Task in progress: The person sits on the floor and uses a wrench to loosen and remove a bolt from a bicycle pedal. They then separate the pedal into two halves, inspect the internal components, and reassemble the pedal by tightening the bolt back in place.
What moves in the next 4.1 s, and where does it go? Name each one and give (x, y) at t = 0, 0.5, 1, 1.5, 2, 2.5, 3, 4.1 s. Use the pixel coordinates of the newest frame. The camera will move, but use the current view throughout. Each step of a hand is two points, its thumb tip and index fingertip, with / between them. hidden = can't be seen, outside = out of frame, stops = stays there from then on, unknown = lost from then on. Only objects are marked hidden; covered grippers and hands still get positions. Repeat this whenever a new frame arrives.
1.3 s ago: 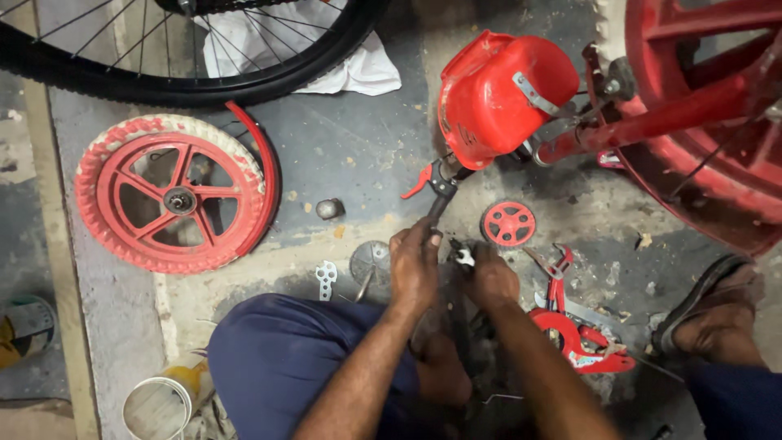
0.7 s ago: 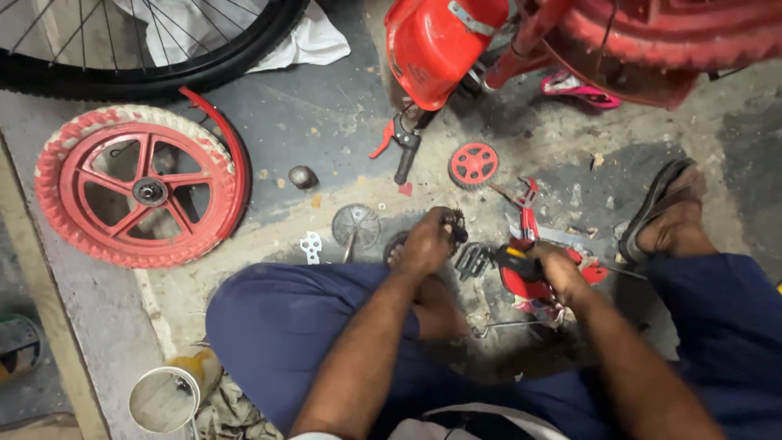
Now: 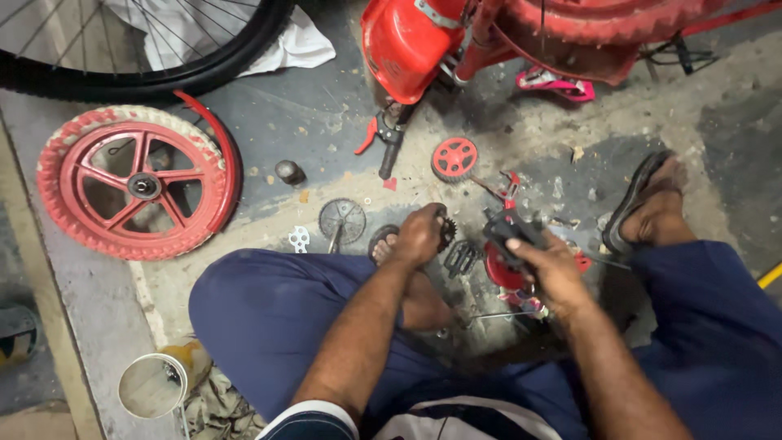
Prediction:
black bicycle pedal: (511, 237) (477, 239) (473, 240) (471, 242) stops
left hand: (442, 216)/(445, 204) (437, 231)/(453, 214) (445, 234)/(452, 217) (438, 235)/(451, 222) (446, 239)/(455, 227) stops
right hand: (513, 246)/(514, 227) (474, 245)/(484, 241) (471, 244)/(478, 236) stops

